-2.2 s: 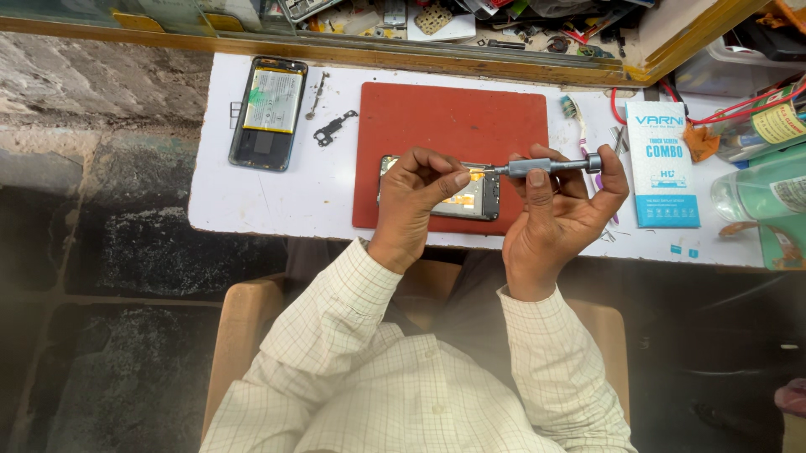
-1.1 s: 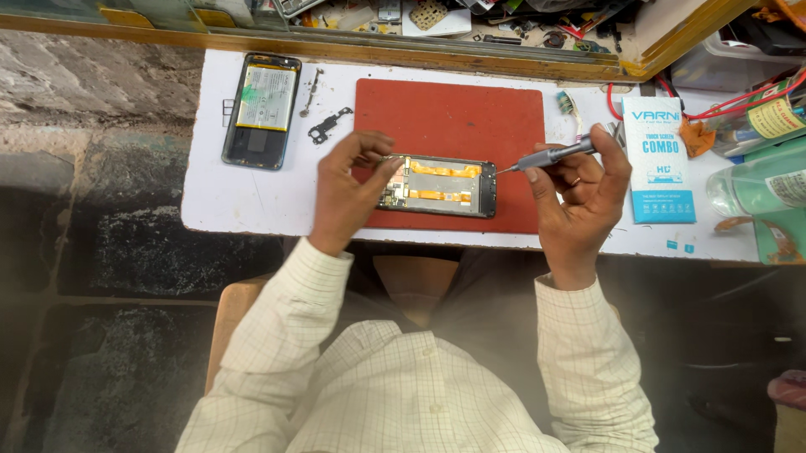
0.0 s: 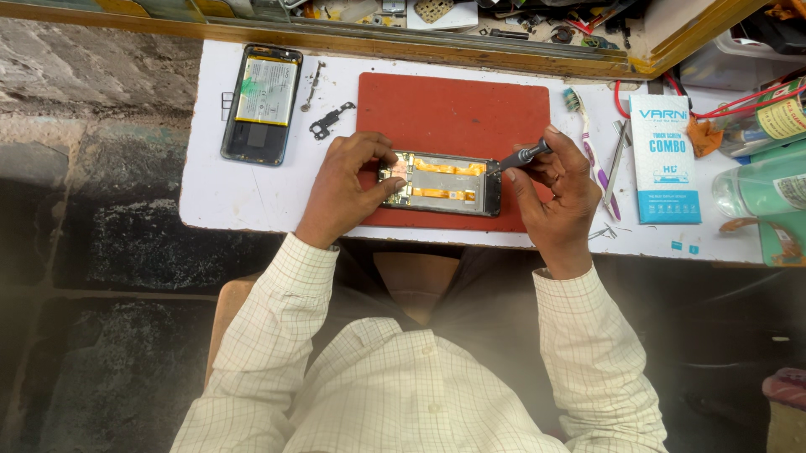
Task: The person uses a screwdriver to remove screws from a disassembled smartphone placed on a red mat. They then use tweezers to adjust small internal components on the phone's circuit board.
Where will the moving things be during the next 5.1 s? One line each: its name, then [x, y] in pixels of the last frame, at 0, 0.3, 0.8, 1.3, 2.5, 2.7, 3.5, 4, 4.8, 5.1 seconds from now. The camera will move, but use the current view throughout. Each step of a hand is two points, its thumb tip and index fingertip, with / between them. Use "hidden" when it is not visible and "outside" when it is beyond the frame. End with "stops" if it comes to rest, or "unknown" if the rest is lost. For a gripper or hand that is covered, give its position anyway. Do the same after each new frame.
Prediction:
grey precision screwdriver: [523, 156] [510, 157] [507, 152] [509, 151] [511, 154] [509, 153] [531, 171] [547, 174] [510, 150] [476, 149]
left hand: [400, 186]/[392, 165] [400, 186]/[392, 165] [400, 186]/[391, 165] [400, 186]/[391, 166] [400, 187]/[391, 167] [401, 187]/[392, 166] [371, 109]/[359, 106] [377, 108]/[368, 109] [407, 152]/[388, 137] [409, 151]/[390, 135]
right hand: [508, 171]/[549, 130] [507, 171]/[535, 129] [497, 167]/[526, 125] [498, 166]/[530, 124] [494, 160]/[530, 125] [502, 163]/[528, 122] [511, 176]/[570, 155] [525, 176]/[591, 163] [489, 157]/[565, 141] [459, 156]/[531, 137]

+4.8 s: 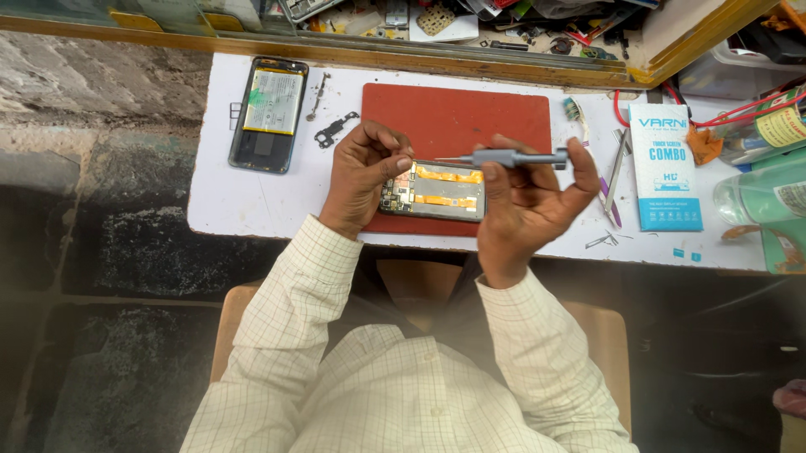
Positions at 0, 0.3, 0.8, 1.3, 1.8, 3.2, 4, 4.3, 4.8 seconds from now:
grey precision screwdriver: [508, 159] [475, 158] [476, 157] [470, 159] [471, 160] [533, 154] [531, 154] [523, 149] [516, 147]
left hand: [408, 161]/[390, 147] [410, 160]/[392, 144] [411, 160]/[393, 143] [406, 154]/[389, 137] [408, 155]/[391, 135] [379, 138]/[377, 136] [380, 138]/[377, 136] unknown
right hand: [487, 166]/[562, 150] [458, 165]/[528, 146] [459, 164]/[529, 148] [456, 169]/[522, 154] [456, 169]/[524, 150] [521, 163]/[567, 132] [518, 162]/[560, 131] [515, 163]/[550, 124] [509, 159]/[535, 121]

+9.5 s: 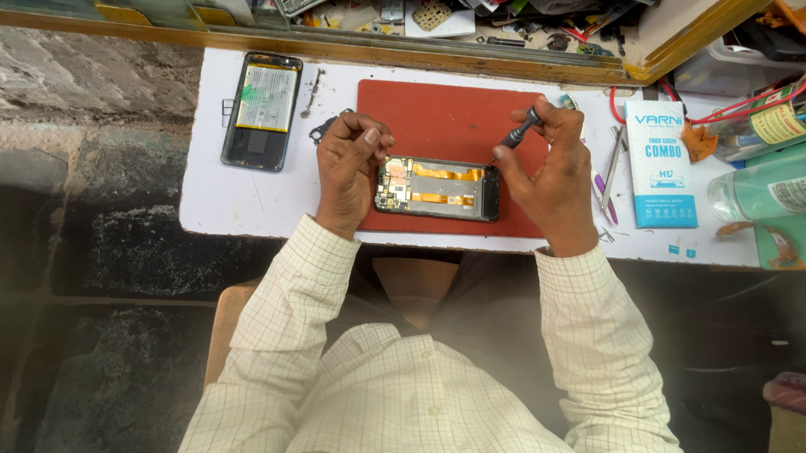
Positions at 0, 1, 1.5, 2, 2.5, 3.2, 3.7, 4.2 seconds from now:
grey precision screwdriver: [515, 137] [665, 177] [648, 185] [638, 188] [627, 190] stops
opened smartphone chassis with orange flex cables: [437, 189] [437, 189] [437, 189] [437, 189] [454, 181] [439, 296] [430, 395] [428, 409]
left hand: [374, 131]/[374, 130] [376, 177]/[369, 180] [381, 173]/[377, 183] [376, 172]/[374, 179] [388, 182]/[378, 168] [422, 256]/[429, 234] [417, 371]/[429, 348] [441, 378]/[443, 374]
right hand: [499, 145]/[540, 111] [656, 182]/[683, 195] [641, 197]/[658, 210] [583, 200]/[609, 196] [439, 220]/[455, 152] [476, 271]/[488, 256] [461, 365]/[455, 356] [457, 377]/[453, 367]

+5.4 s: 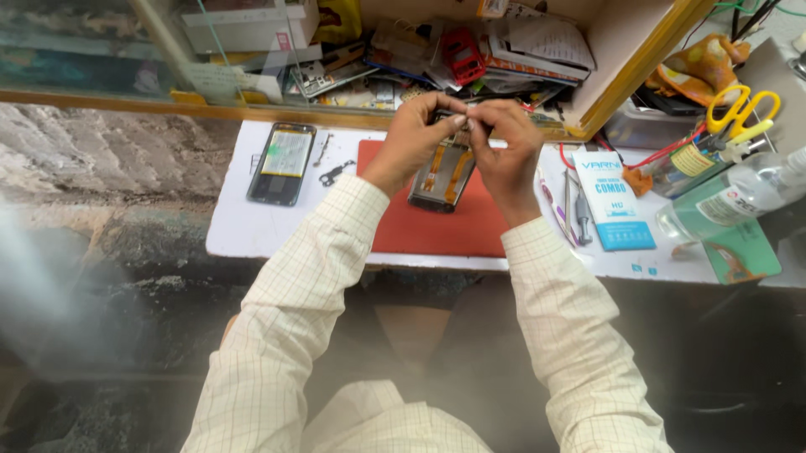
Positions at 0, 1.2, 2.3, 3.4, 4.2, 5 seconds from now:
opened smartphone chassis with orange flex cables: [447, 164] [450, 95] [450, 57] [450, 48] stops
left hand: [462, 116]/[466, 110] [468, 60]/[467, 38] [467, 19]/outside [461, 7]/outside [462, 8]/outside [466, 7]/outside
right hand: [472, 118]/[472, 111] [475, 53]/[473, 38] [477, 3]/outside outside outside outside

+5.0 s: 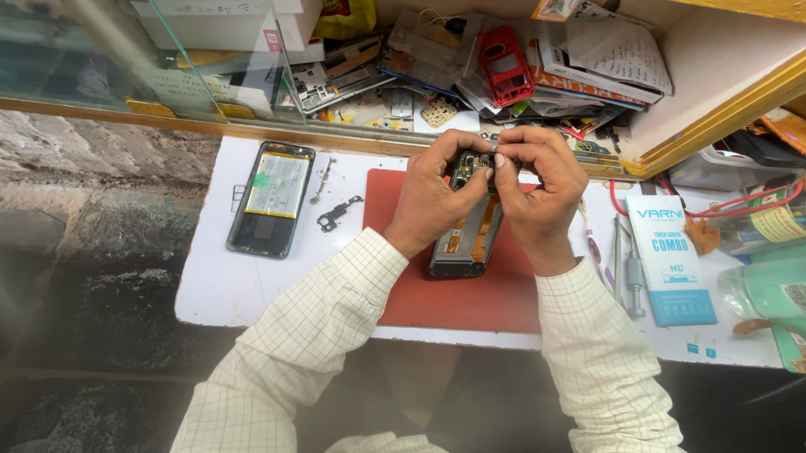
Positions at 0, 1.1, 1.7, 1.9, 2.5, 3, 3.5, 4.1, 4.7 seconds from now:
metal tweezers: [617, 259] [617, 259] [617, 259] [617, 259] [617, 259] [617, 259] [617, 259] [615, 237] [655, 236]
left hand: [489, 170]/[487, 148] [489, 170]/[488, 148] [489, 171]/[489, 151] [490, 172]/[489, 151] [482, 158]/[481, 152] [477, 162]/[477, 158] stops
right hand: [500, 156]/[500, 150] [501, 153]/[503, 148] [505, 157]/[507, 150] [504, 155]/[506, 150] [494, 158]/[498, 153] [519, 154]/[514, 139] [671, 222]/[671, 216] [609, 245]/[620, 235] [644, 216]/[656, 186]

